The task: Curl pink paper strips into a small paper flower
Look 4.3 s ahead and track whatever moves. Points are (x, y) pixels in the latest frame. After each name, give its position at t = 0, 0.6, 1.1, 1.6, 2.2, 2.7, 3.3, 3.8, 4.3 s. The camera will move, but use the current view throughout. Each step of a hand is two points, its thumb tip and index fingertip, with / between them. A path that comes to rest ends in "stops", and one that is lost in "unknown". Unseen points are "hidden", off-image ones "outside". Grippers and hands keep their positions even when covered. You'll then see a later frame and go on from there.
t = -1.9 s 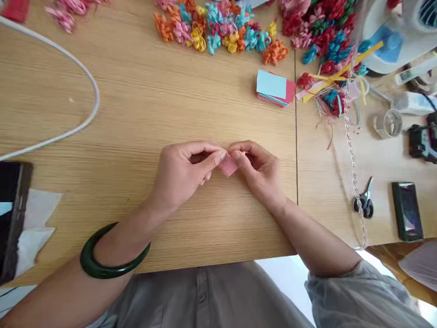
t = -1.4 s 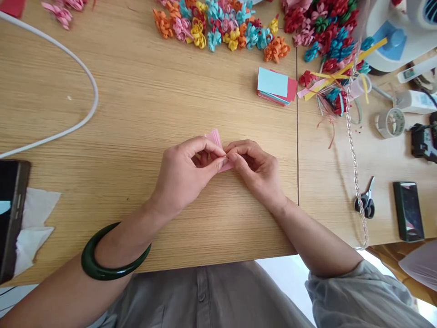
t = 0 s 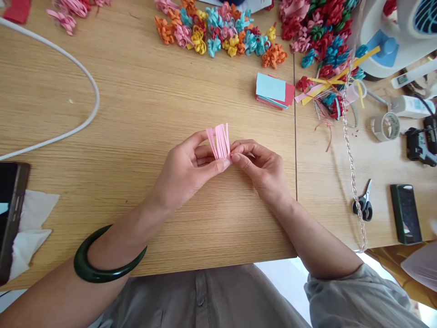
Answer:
pink fringed paper strips: (220, 145) (223, 144) (217, 144) (218, 143) (223, 145) (226, 153) (227, 161) (229, 169) (227, 169)
left hand: (237, 162)/(228, 136) (234, 159)/(223, 130) (232, 157)/(223, 132) (228, 157)/(216, 130) (235, 158)/(222, 134) (235, 168)/(227, 139) (232, 158)/(225, 129) (227, 154)/(233, 152) (226, 153)/(229, 155)
right hand: (229, 155)/(233, 158) (227, 158)/(232, 158) (226, 159)/(229, 157) (234, 149)/(229, 152) (241, 142)/(233, 150) (238, 143)/(234, 152) (231, 154)/(228, 161) (227, 155)/(229, 166) (224, 158)/(228, 165)

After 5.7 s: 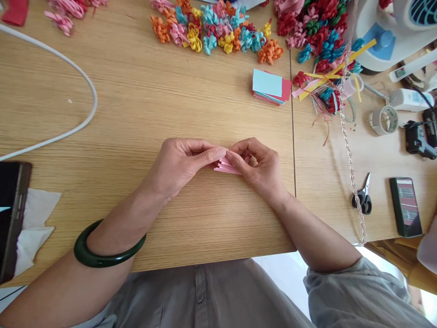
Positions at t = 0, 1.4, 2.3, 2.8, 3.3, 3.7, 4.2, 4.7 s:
left hand: (226, 150)/(226, 154) (29, 217)/outside (36, 216)/outside (40, 214)/outside (37, 215)/outside (32, 219)/outside (223, 148)/(232, 137) (226, 147)/(232, 150)
right hand: (221, 154)/(230, 160) (226, 148)/(229, 150) (226, 148)/(230, 151) (226, 149)/(230, 151) (227, 149)/(229, 152) (226, 149)/(229, 152) (225, 150)/(228, 153) (228, 148)/(230, 151)

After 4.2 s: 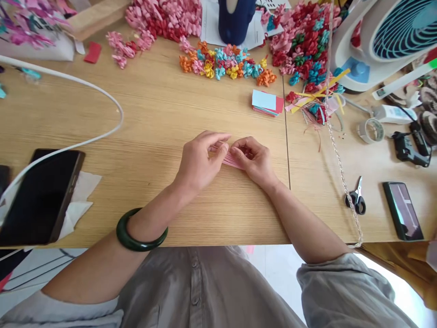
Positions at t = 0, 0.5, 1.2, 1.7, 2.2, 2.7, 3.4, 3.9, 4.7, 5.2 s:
left hand: (227, 145)/(234, 138) (229, 145)/(234, 149) (223, 150)/(227, 152) (223, 143)/(229, 146) (227, 151)/(230, 150) (225, 147)/(228, 151) (224, 149)/(227, 152) (223, 151)/(223, 158) (228, 149)/(231, 148) (226, 150)/(230, 152)

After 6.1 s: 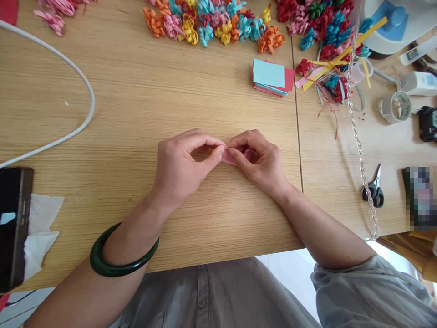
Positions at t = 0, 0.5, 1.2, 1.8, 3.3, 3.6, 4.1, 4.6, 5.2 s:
left hand: (222, 145)/(227, 152) (220, 138)/(230, 142) (225, 146)/(233, 150) (223, 147)/(227, 151) (220, 144)/(226, 149) (222, 145)/(226, 151) (220, 144)/(227, 152) (220, 137)/(229, 144) (222, 145)/(230, 151)

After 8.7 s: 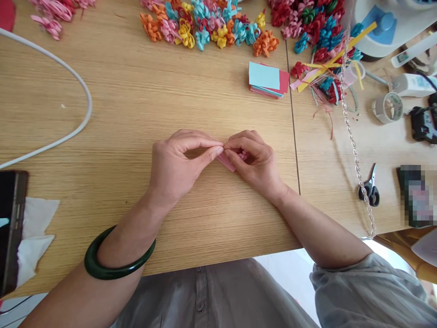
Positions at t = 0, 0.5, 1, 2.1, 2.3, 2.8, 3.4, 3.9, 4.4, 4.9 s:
left hand: (221, 147)/(226, 148) (222, 143)/(224, 151) (216, 146)/(222, 151) (222, 145)/(230, 148) (220, 145)/(228, 151) (220, 142)/(225, 148) (220, 145)/(229, 150) (220, 150)/(229, 157) (220, 142)/(230, 142) (221, 146)/(228, 151)

